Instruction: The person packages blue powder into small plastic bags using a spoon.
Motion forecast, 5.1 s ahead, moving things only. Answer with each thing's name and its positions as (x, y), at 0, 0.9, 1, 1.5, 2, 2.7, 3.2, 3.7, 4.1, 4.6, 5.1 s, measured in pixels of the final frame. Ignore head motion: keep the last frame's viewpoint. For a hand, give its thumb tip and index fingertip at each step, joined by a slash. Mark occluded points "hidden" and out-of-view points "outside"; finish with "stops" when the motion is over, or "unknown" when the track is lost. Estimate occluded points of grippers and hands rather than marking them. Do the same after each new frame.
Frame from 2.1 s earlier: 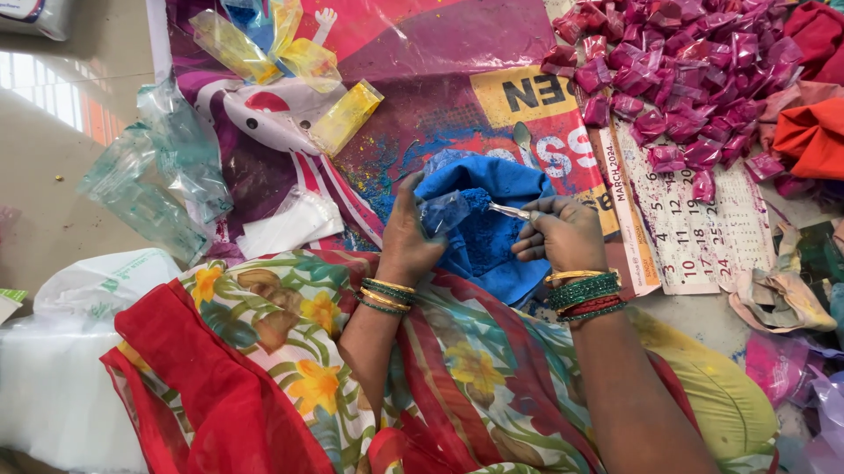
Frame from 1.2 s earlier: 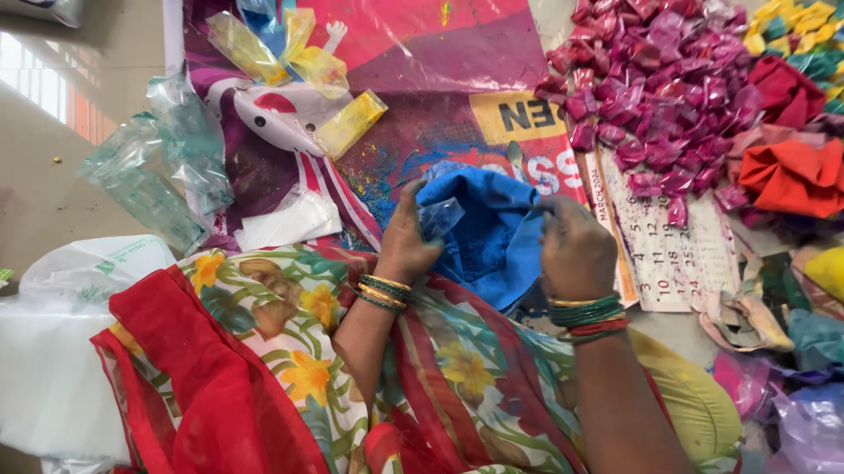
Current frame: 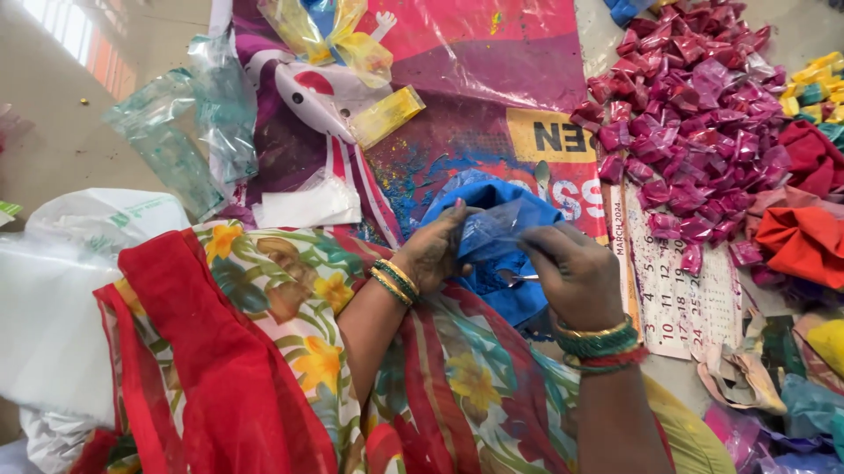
metal spoon: (525, 278) (534, 290) (539, 287) (547, 269) (538, 266) (543, 238) (544, 236) (566, 243) (517, 290) stops
small clear plastic bag: (488, 233) (467, 242) (464, 232) (465, 223) (477, 236) (481, 234) (491, 237) (504, 227) (501, 218) (518, 248) (515, 193)
left hand: (460, 198)/(488, 216) (438, 203)/(489, 256) (442, 199)/(484, 242) (442, 195)/(455, 209) (455, 202)/(466, 209) (461, 202)/(472, 202) (480, 220)/(486, 224) (478, 235)/(463, 187) (465, 217)/(464, 188) (469, 229)/(485, 237) (483, 226)/(481, 235)
right hand: (527, 245)/(524, 231) (559, 290)/(581, 282) (563, 284)/(573, 285) (566, 264)/(557, 260) (563, 264)/(556, 260) (583, 244)/(574, 233) (584, 251)/(575, 239) (599, 264)/(596, 254) (567, 274)/(565, 262) (538, 269)/(537, 268) (550, 181)/(542, 175)

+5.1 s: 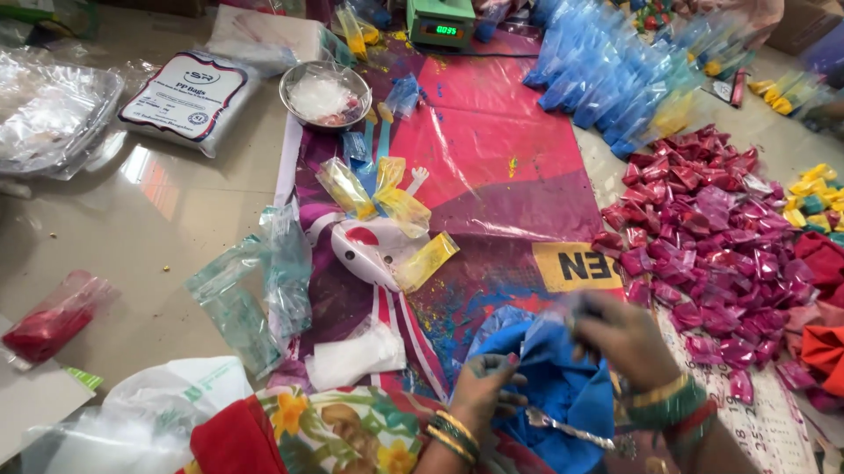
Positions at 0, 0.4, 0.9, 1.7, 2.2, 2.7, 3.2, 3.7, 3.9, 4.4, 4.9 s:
metal spoon: (570, 429) (570, 429) (570, 429) (570, 429) hidden hidden hidden hidden hidden (562, 414) (563, 375)
small clear plastic bag: (543, 332) (497, 92) hidden hidden hidden hidden hidden hidden hidden hidden hidden
small clear plastic bag: hidden hidden hidden (402, 301) (589, 407) (579, 401) (575, 429) (550, 419) (567, 431) (485, 337) (467, 350)
left hand: (513, 356)/(511, 363) (529, 375)/(526, 367) (568, 423)/(558, 432) (542, 386)/(546, 390) (546, 377)/(549, 384) (550, 396)/(535, 394) (548, 387)/(536, 384) (580, 450)/(580, 385) (564, 466)/(588, 395) (495, 369)/(481, 344) (486, 387)/(447, 357)
right hand: (577, 322)/(567, 314) (515, 88)/(519, 93) (372, 327)/(352, 301) (435, 299)/(431, 292) (631, 415)/(627, 410) (609, 417)/(583, 398) (613, 433)/(602, 424) (574, 464)/(556, 452) outside/(544, 463) (586, 414)/(606, 400) (591, 374)/(597, 372)

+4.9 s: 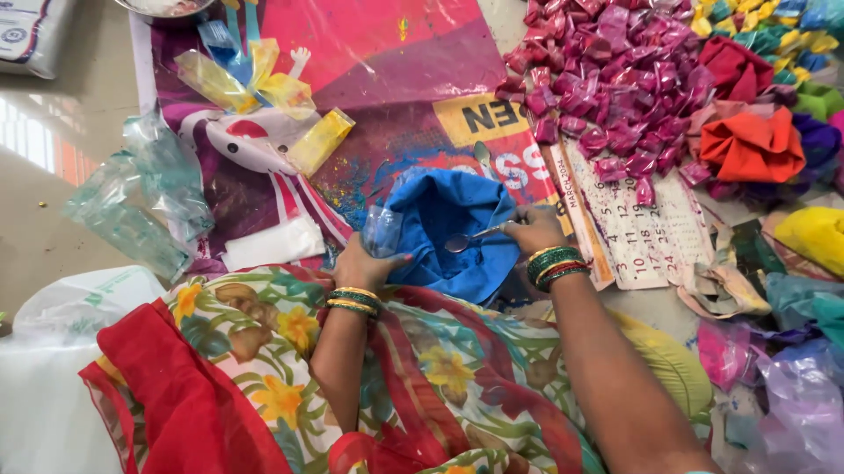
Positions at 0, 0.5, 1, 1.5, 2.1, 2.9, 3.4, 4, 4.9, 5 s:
metal spoon: (480, 234) (498, 211) (425, 214) (542, 213) (520, 209) (481, 229) (504, 206) (424, 223) (480, 230) (485, 227)
blue cloth sack of powder: (451, 232) (463, 217) (413, 218) (454, 238) (456, 230) (449, 233) stops
small clear plastic bag: (382, 230) (384, 197) (347, 194) (361, 205) (413, 223) (418, 214) (424, 212) (411, 221) (413, 212) (412, 210)
left hand: (404, 258)/(367, 242) (426, 232)/(413, 206) (386, 235)/(377, 211) (393, 251)/(373, 215) (439, 254)/(414, 228) (417, 234)/(406, 196) (420, 238)/(413, 188) (422, 244)/(396, 184) (423, 246)/(387, 192) (422, 245)/(388, 191)
right hand: (505, 228)/(512, 225) (508, 204)/(514, 207) (433, 208)/(446, 204) (530, 218)/(543, 214) (522, 203)/(527, 208) (502, 217)/(507, 217) (543, 190)/(550, 192) (442, 230)/(439, 221) (502, 212)/(507, 215) (511, 210)/(516, 211)

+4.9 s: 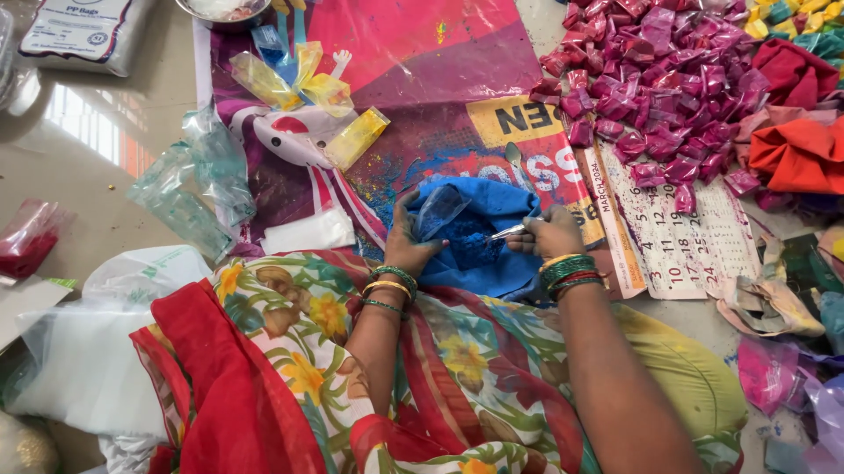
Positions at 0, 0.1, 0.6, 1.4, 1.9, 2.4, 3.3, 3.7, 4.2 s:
metal spoon: (505, 233) (510, 230) (523, 195) (526, 203) (493, 235) (515, 210) hidden hidden hidden
small clear plastic bag: (439, 212) (438, 210) (444, 215) (443, 213) (437, 213) (439, 209) (439, 210) (444, 216) (456, 203)
left hand: (448, 244)/(416, 192) (447, 244)/(417, 191) (446, 246)/(422, 189) (446, 243)/(419, 190) (443, 243)/(413, 190) (438, 240)/(413, 187) (441, 239)/(409, 186) (450, 235)/(421, 177) (433, 195)/(450, 191)
right hand: (528, 217)/(533, 219) (535, 214)/(541, 215) (560, 178)/(568, 178) (550, 183)/(558, 188) (513, 218)/(518, 219) (546, 195)/(550, 196) (503, 217)/(516, 211) (456, 210)/(461, 206) (473, 200)/(481, 171)

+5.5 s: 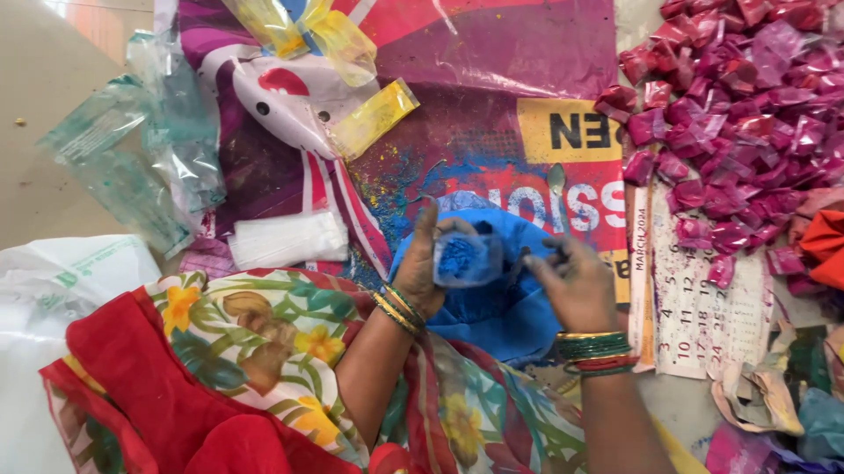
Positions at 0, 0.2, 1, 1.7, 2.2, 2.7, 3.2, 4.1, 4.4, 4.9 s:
metal spoon: (541, 259) (528, 263) (534, 265) (629, 263) (601, 259) (490, 284) (490, 284) hidden hidden hidden
small clear plastic bag: (467, 259) (473, 267) (439, 221) (492, 262) (474, 240) (500, 255) (502, 108) hidden hidden hidden
left hand: (428, 200)/(471, 234) (436, 202)/(474, 239) (418, 189)/(465, 239) (464, 215)/(496, 239) (447, 201)/(486, 246) (483, 217)/(510, 246) (390, 165)/(389, 157) (483, 248)/(496, 247) (475, 231)/(503, 223) (479, 227)/(496, 210)
right hand: (532, 258)/(547, 243) (524, 260)/(529, 261) (544, 259)/(548, 258) (689, 256)/(698, 253) (692, 317)/(700, 322) (517, 324)/(555, 254) (535, 83)/(531, 100) (327, 219)/(307, 179) (337, 209)/(332, 193) (349, 217)/(339, 205)

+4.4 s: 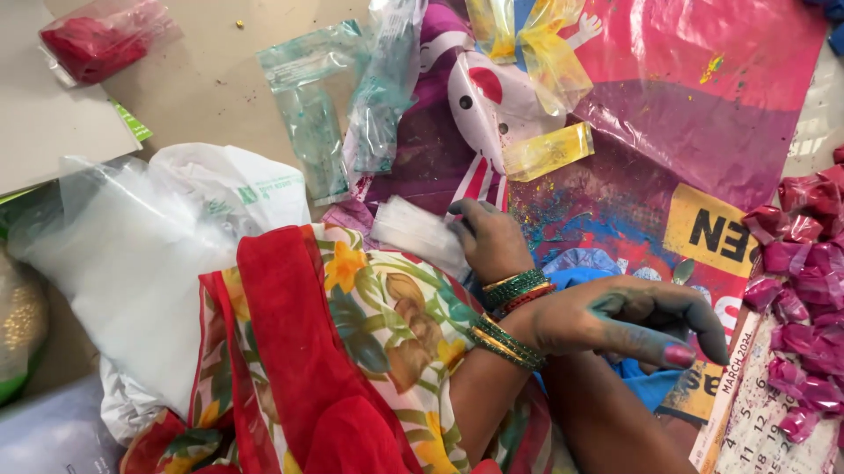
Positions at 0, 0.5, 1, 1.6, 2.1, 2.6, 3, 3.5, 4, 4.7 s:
metal spoon: hidden hidden hidden hidden hidden hidden hidden hidden (612, 329) (650, 347)
small clear plastic bag: hidden hidden (660, 372) (722, 414) (713, 429) (667, 422) (670, 402) (645, 310) (636, 300) (643, 327)
left hand: (679, 361)/(701, 359) (684, 358)/(700, 342) (659, 326)/(652, 316) (679, 380)/(670, 374) (698, 406)/(680, 396) (711, 426)/(682, 408) (649, 434)/(717, 384) (641, 347)/(677, 269) (635, 338)/(669, 256) (601, 340)/(658, 279)
right hand: (454, 227)/(456, 209) (462, 239)/(459, 224) (690, 400)/(679, 391) (779, 445)/(803, 407) (739, 463)/(753, 460) (638, 435)/(646, 412) (661, 441)/(647, 408) (607, 352)/(601, 340) (608, 339)/(622, 337) (671, 358)/(681, 367)

